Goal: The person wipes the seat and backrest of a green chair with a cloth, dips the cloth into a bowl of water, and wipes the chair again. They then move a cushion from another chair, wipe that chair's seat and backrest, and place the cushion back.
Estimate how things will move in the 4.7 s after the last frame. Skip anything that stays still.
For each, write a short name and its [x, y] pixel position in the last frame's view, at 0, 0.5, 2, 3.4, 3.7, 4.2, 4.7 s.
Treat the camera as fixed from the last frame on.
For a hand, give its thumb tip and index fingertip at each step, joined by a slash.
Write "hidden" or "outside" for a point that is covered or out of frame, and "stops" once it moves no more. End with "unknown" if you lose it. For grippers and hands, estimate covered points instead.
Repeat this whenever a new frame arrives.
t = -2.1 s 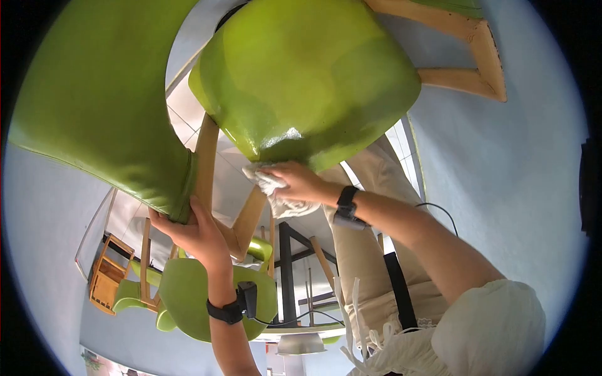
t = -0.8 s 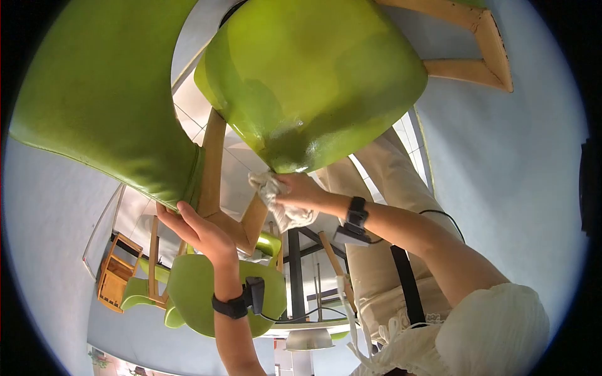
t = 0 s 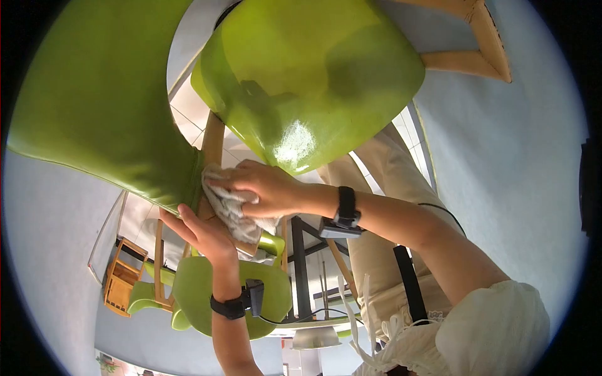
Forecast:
green chair with wooden frame: [287, 85] [287, 69] [286, 73] [201, 199] [195, 199] [199, 198] [205, 189]
white cloth: [230, 205] [237, 157] [331, 178] [231, 241] [194, 239] [201, 202] [251, 182]
left hand: [176, 206]/[164, 192] [177, 206]/[162, 195] [178, 204]/[165, 194] [226, 245]/[212, 222] [208, 247]/[185, 234] [196, 207]/[188, 188] [250, 182]/[241, 173]
right hand: [248, 206]/[213, 180] [231, 157]/[221, 133] [342, 188]/[325, 182] [106, 154]/[112, 170] [108, 161]/[114, 176] [110, 163]/[115, 173] [110, 154]/[117, 167]

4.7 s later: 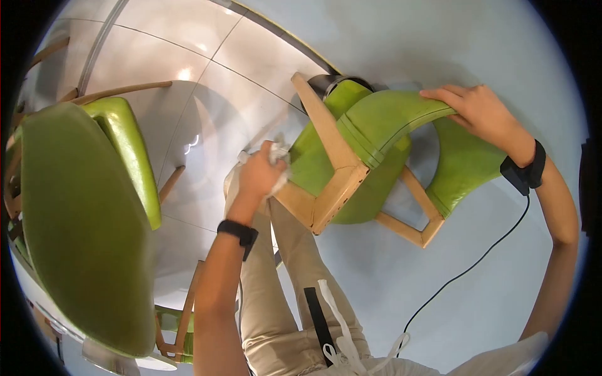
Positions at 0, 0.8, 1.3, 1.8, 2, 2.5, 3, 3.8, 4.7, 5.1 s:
green chair with wooden frame: [372, 155] [361, 158] [362, 156] [377, 168] [391, 173] [433, 170] [476, 195] [476, 194] [407, 154] [409, 158]
white cloth: [275, 162] [267, 174] [287, 188] [305, 192] [314, 185] [406, 84] [349, 139] [271, 234] [360, 159] [365, 132]
left hand: [282, 162]/[273, 145] [267, 177]/[257, 163] [279, 195]/[274, 177] [302, 202]/[293, 182] [311, 201]/[304, 177] [426, 74]/[412, 48] [360, 124]/[352, 96] [276, 212]/[252, 181] [352, 172]/[352, 133] [373, 122]/[377, 110]
right hand: [450, 115]/[427, 93] [446, 114]/[424, 93] [448, 112]/[426, 90] [448, 112]/[427, 92] [451, 109]/[433, 92] [449, 98]/[446, 95] [508, 143]/[511, 133] [496, 169]/[496, 164] [488, 176]/[486, 143] [487, 178]/[486, 144]

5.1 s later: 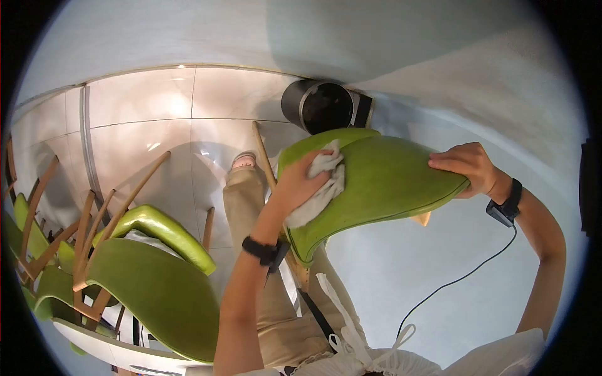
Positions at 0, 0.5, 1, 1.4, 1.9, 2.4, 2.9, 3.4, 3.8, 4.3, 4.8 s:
green chair with wooden frame: [372, 179] [361, 181] [372, 182] [360, 184] [369, 182] [368, 182] [343, 219] [356, 211] [360, 207] [350, 210] [363, 217]
white cloth: [322, 183] [296, 218] [330, 209] [305, 218] [329, 226] [316, 208] [276, 268] [317, 241] [321, 226] [290, 208] [337, 241]
left hand: [325, 175]/[329, 155] [290, 226]/[289, 206] [323, 215]/[337, 187] [298, 227]/[302, 202] [324, 238]/[336, 211] [316, 196]/[320, 173] [269, 264]/[266, 246] [311, 262]/[323, 237] [324, 209]/[333, 191] [315, 192]/[313, 177] [334, 233]/[330, 213]
right hand: [444, 187]/[433, 163] [444, 185]/[432, 164] [447, 181]/[437, 161] [447, 181]/[435, 163] [447, 181]/[436, 162] [444, 184]/[439, 161] [404, 244]/[399, 223] [405, 235]/[406, 212] [404, 235]/[403, 212] [402, 233]/[402, 211] [402, 238]/[407, 214]

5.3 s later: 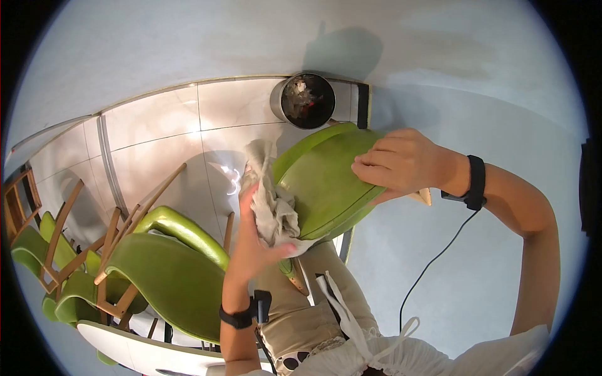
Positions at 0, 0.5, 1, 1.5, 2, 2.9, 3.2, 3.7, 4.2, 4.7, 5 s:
green chair with wooden frame: [327, 183] [336, 180] [334, 193] [329, 162] [338, 189] [307, 187] [302, 180] [293, 183] [295, 186] [289, 178] [295, 176]
white cloth: [273, 202] [299, 202] [309, 143] [325, 208] [366, 145] [386, 123] [421, 127] [397, 122] [372, 121] [422, 132] [434, 149]
left hand: [293, 235]/[262, 189] [310, 223]/[297, 181] [311, 145]/[304, 126] [318, 224]/[320, 181] [367, 149]/[371, 122] [387, 132]/[390, 117] [422, 130]/[423, 116] [398, 129]/[400, 119] [370, 128]/[373, 118] [424, 137]/[422, 127] [436, 150]/[436, 139]
right hand: [366, 198]/[371, 170] [366, 198]/[370, 170] [366, 199]/[367, 167] [380, 215]/[380, 162] [411, 162]/[412, 133] [408, 151]/[416, 138] [418, 162]/[430, 137] [413, 165]/[419, 151] [420, 165]/[424, 157] [419, 164]/[424, 158] [427, 175]/[430, 167]

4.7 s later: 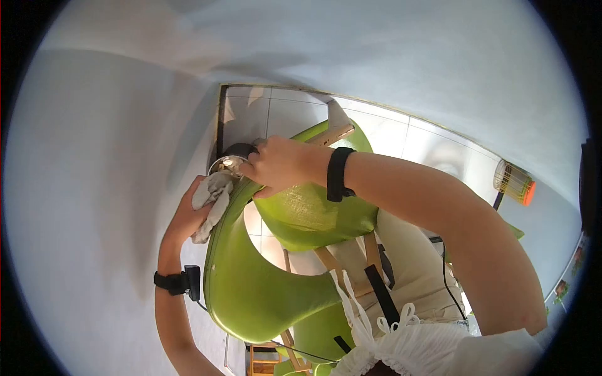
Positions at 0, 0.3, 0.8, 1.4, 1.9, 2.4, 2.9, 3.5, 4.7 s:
green chair with wooden frame: [296, 221] [295, 216] [299, 209] [299, 209] [284, 178] [284, 178] [284, 178] [284, 178] [298, 189]
white cloth: [213, 199] [222, 214] [249, 170] [245, 170] [294, 289] [336, 280] [336, 297] [332, 281] [304, 246]
left hand: [217, 202]/[211, 178] [222, 216]/[213, 189] [264, 165]/[263, 143] [246, 173]/[241, 150] [299, 304]/[273, 297] [340, 283]/[319, 282] [338, 297]/[320, 298] [342, 295]/[324, 282] [317, 291]/[301, 316]
right hand: [258, 197]/[256, 166] [275, 188]/[271, 154] [314, 168]/[315, 154] [311, 166]/[310, 152] [311, 174]/[281, 146] [317, 293]/[280, 273] [319, 314]/[295, 297] [335, 286]/[319, 269] [312, 248]/[302, 253]

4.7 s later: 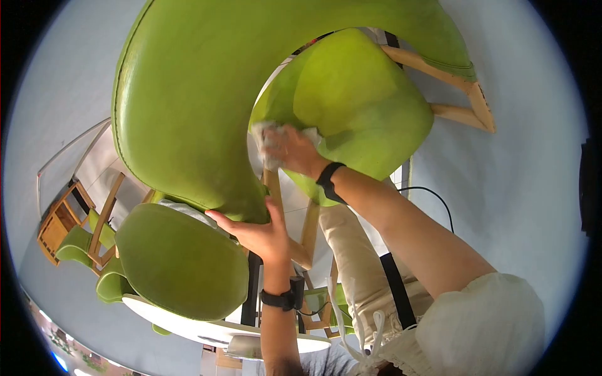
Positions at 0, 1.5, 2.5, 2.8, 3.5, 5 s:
green chair with wooden frame: [320, 103] [316, 111] [324, 101] [326, 105] [336, 102] [343, 111]
white cloth: [275, 143] [403, 145] [487, 104] [487, 110] [489, 123] [464, 28]
left hand: [266, 201]/[205, 211] [265, 199]/[211, 204] [257, 208]/[208, 209] [255, 207]/[206, 208] [230, 193]/[181, 194] [241, 191]/[213, 187]
right hand: [278, 154]/[264, 145] [395, 160]/[400, 142] [484, 117]/[491, 90] [480, 122]/[488, 91] [482, 137]/[490, 110] [451, 30]/[463, 4]

